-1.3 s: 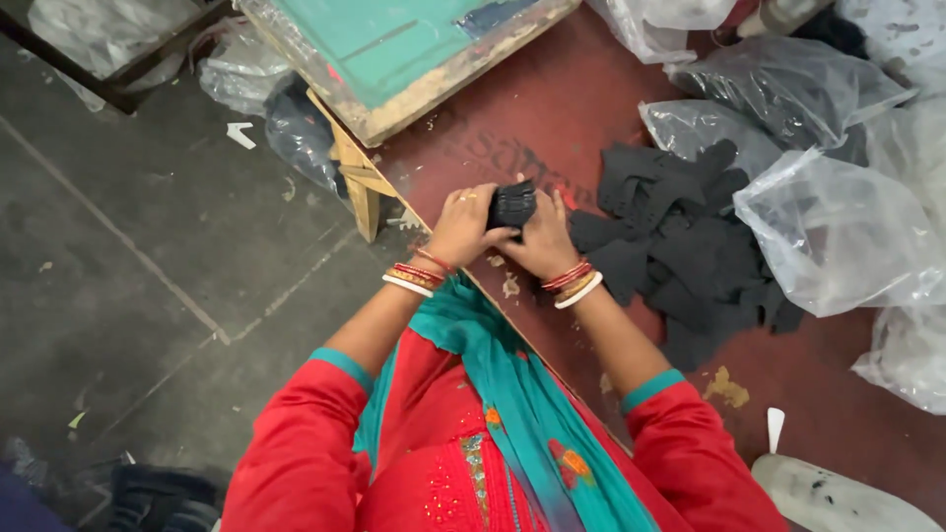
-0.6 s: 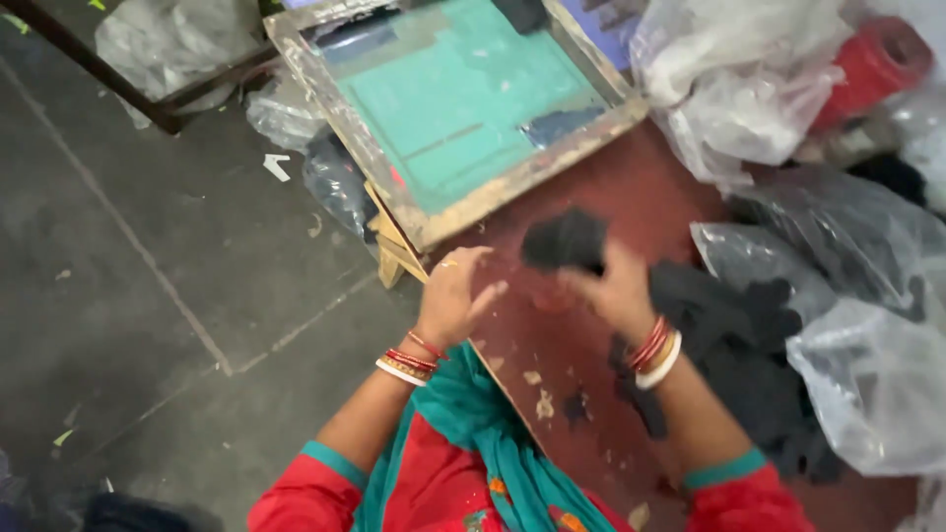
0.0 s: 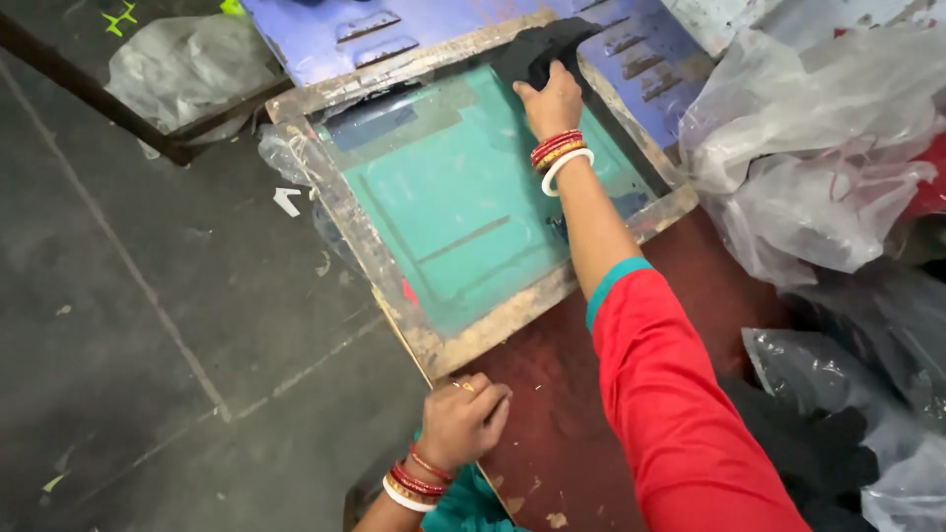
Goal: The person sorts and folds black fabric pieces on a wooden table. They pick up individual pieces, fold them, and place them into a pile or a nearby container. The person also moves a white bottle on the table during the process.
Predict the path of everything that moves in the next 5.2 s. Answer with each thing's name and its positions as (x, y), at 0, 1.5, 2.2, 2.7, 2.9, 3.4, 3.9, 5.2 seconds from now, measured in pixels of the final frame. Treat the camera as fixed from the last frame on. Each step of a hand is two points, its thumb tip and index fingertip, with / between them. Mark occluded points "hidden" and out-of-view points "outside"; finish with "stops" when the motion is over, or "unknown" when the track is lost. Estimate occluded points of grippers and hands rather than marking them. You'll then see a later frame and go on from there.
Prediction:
left hand: (508, 398)/(504, 393) (574, 439)/(574, 431) outside outside outside outside unknown
right hand: (514, 83)/(548, 62) outside outside outside outside outside outside outside

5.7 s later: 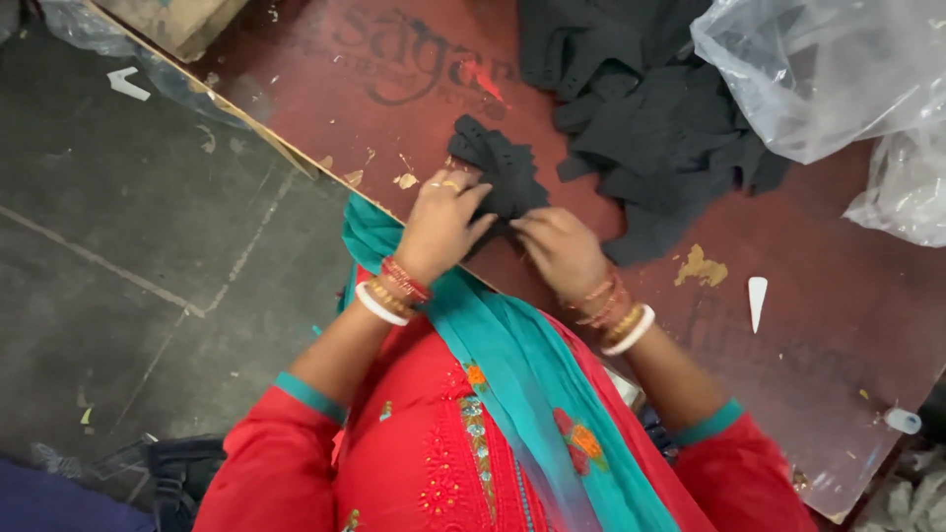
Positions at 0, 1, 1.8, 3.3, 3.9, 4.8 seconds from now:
black fabric piece: (508, 182) (386, 129) (368, 120) (368, 120) hidden hidden
black fabric piece: hidden hidden (529, 201) (387, 85) hidden hidden
left hand: (486, 215)/(481, 182) (467, 182)/(463, 133) (516, 230)/(509, 205) (506, 228)/(499, 208) (518, 225)/(521, 198) (512, 209)/(517, 187)
right hand: (526, 235)/(519, 219) (572, 227)/(568, 211) (543, 240)/(538, 225) (525, 223)/(513, 204) (543, 218)/(536, 204) (558, 211)/(554, 198)

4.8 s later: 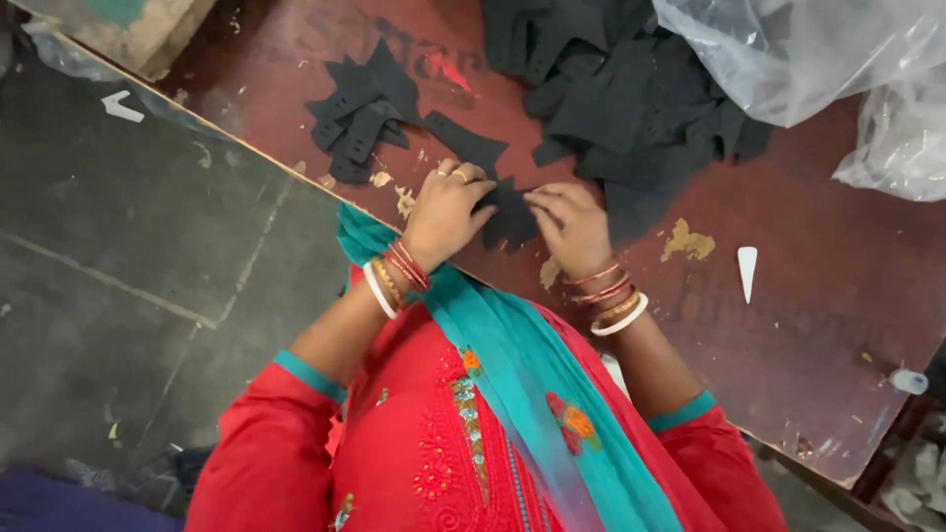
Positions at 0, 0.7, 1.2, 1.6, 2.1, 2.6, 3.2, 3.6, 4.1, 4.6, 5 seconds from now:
black fabric piece: (466, 143) (466, 143) (466, 143) (480, 169) (478, 174) (471, 173) (386, 43) stops
left hand: (490, 210)/(494, 188) (415, 176)/(400, 146) (466, 220)/(464, 189) (471, 218)/(456, 185) (474, 228)/(474, 195) (463, 190)/(458, 165) (560, 164)/(572, 90) (655, 221)/(669, 175) (526, 233)/(510, 218) (519, 208)/(523, 171) (516, 210)/(517, 173)
right hand: (535, 210)/(530, 197) (541, 223)/(538, 209) (495, 229)/(489, 219) (528, 203)/(524, 190) (501, 235)/(495, 224) (481, 167)/(476, 155) (642, 221)/(645, 214) (697, 244)/(703, 231) (629, 229)/(632, 215) (573, 208)/(572, 195) (547, 224)/(540, 212)

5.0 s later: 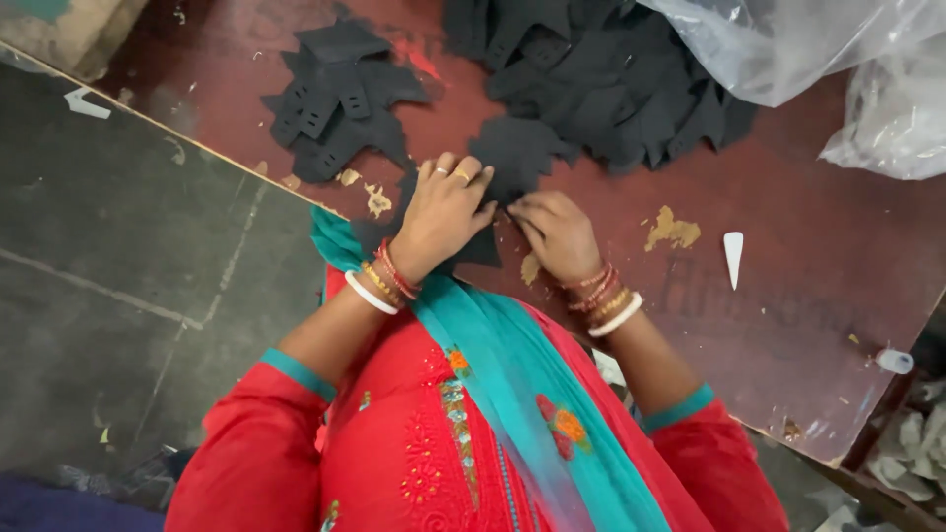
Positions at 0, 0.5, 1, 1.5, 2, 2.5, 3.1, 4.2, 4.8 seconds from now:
left hand: (491, 206)/(489, 168) (434, 246)/(430, 187) (478, 211)/(462, 178) (468, 220)/(463, 194) (474, 199)/(459, 164) (405, 215)/(451, 213) (404, 202)/(413, 182) (426, 184)/(394, 150) (440, 197)/(432, 190)
right hand: (524, 218)/(516, 206) (569, 227)/(567, 215) (531, 194)/(525, 181) (491, 197)/(484, 186) (560, 210)/(558, 197) (543, 221)/(542, 208) (563, 226)/(562, 213) (525, 227)/(520, 216) (540, 197)/(538, 185)

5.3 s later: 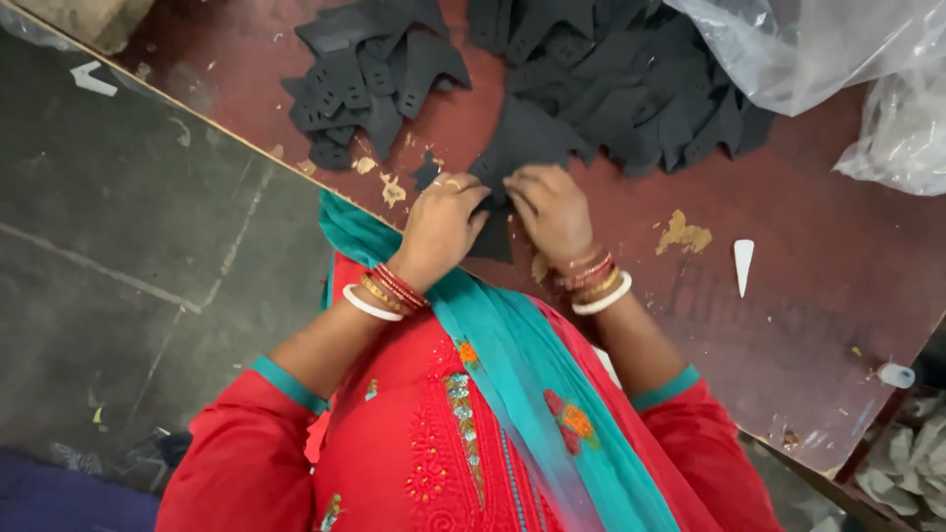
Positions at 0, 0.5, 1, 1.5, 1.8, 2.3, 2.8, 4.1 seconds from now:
black fabric piece: (503, 170) (473, 160) (415, 134) (415, 134) hidden hidden hidden hidden
left hand: (484, 215)/(487, 194) (455, 196)/(446, 160) (479, 207)/(466, 181) (484, 191)/(457, 155) (503, 189)/(494, 172) (483, 165)/(444, 108) (511, 223)/(517, 190) (512, 213)/(510, 185)
right hand: (512, 201)/(508, 188) (562, 216)/(560, 204) (492, 191)/(485, 177) (557, 188)/(555, 176) (513, 172)/(502, 153) (576, 193)/(574, 179) (548, 214)/(541, 200) (541, 221)/(535, 210)

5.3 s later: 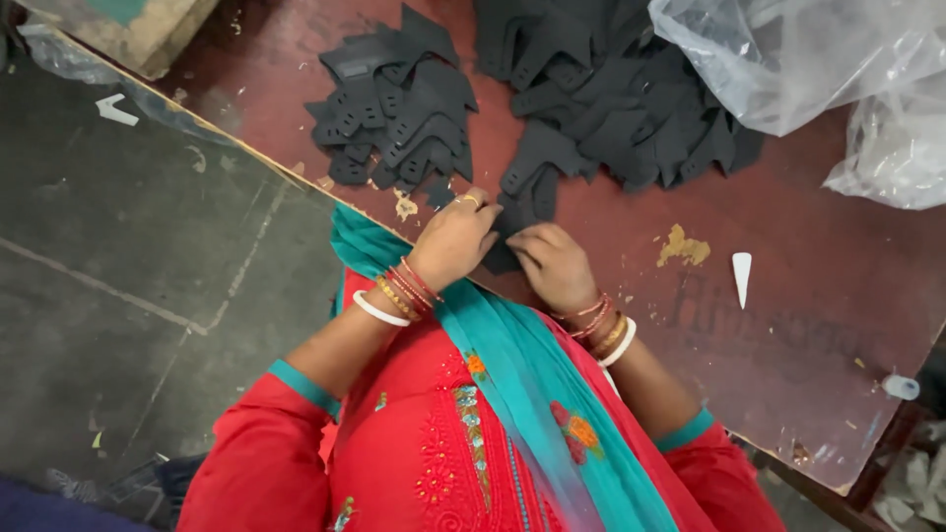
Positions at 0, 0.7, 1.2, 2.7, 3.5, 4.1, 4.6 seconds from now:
black fabric piece: (544, 151) (544, 151) (544, 151) (547, 204) (546, 199) (589, 161) (589, 161)
left hand: (492, 237)/(498, 209) (500, 226)/(510, 206) (503, 235)/(505, 210) (500, 229)/(501, 199) (500, 221)/(499, 193) (514, 246)/(449, 100) outside
right hand: (520, 252)/(515, 241) (561, 228)/(558, 215) (529, 243)/(523, 233) (544, 254)/(539, 244) (545, 245)/(540, 235) (634, 231)/(633, 219) (650, 218)/(651, 202)

